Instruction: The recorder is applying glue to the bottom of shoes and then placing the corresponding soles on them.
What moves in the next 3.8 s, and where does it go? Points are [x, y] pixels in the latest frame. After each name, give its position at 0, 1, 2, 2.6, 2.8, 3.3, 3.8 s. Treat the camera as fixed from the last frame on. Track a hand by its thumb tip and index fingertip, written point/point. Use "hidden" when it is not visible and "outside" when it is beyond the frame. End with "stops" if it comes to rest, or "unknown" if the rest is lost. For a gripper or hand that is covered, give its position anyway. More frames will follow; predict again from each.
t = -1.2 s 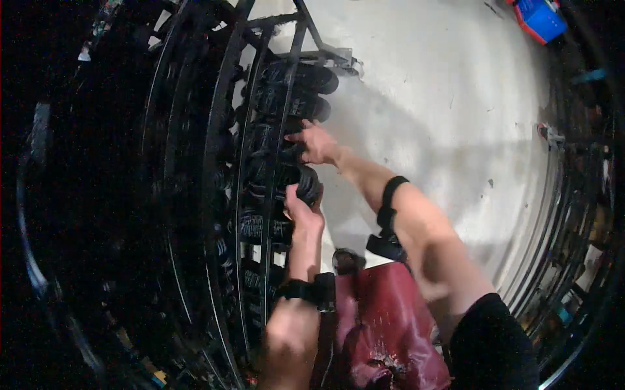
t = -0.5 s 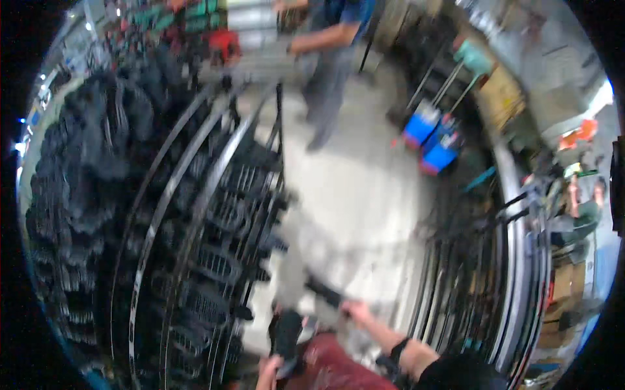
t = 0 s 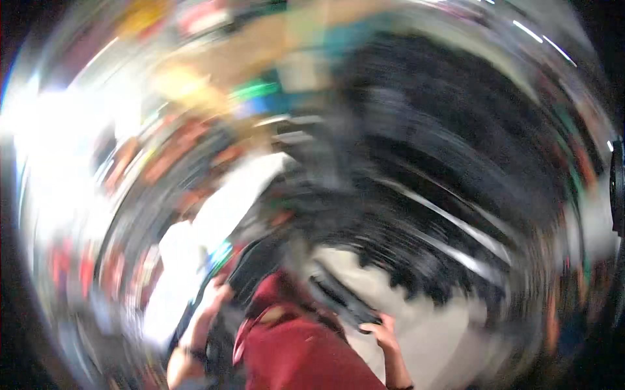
black rubber shoe sole: [252, 265] [123, 288] [122, 324] hidden hidden hidden hidden
black rubber shoe sole: [344, 297] [123, 268] [114, 306] hidden hidden hidden hidden
left hand: [222, 281]/[229, 272] [129, 288]/[133, 299] [121, 330]/[121, 331] [145, 232]/[145, 223] [288, 290]/[293, 283] [387, 355]/[391, 352] outside
right hand: [355, 327]/[356, 314] [130, 274]/[131, 264] [125, 313]/[119, 308] [268, 296]/[276, 290] outside outside outside

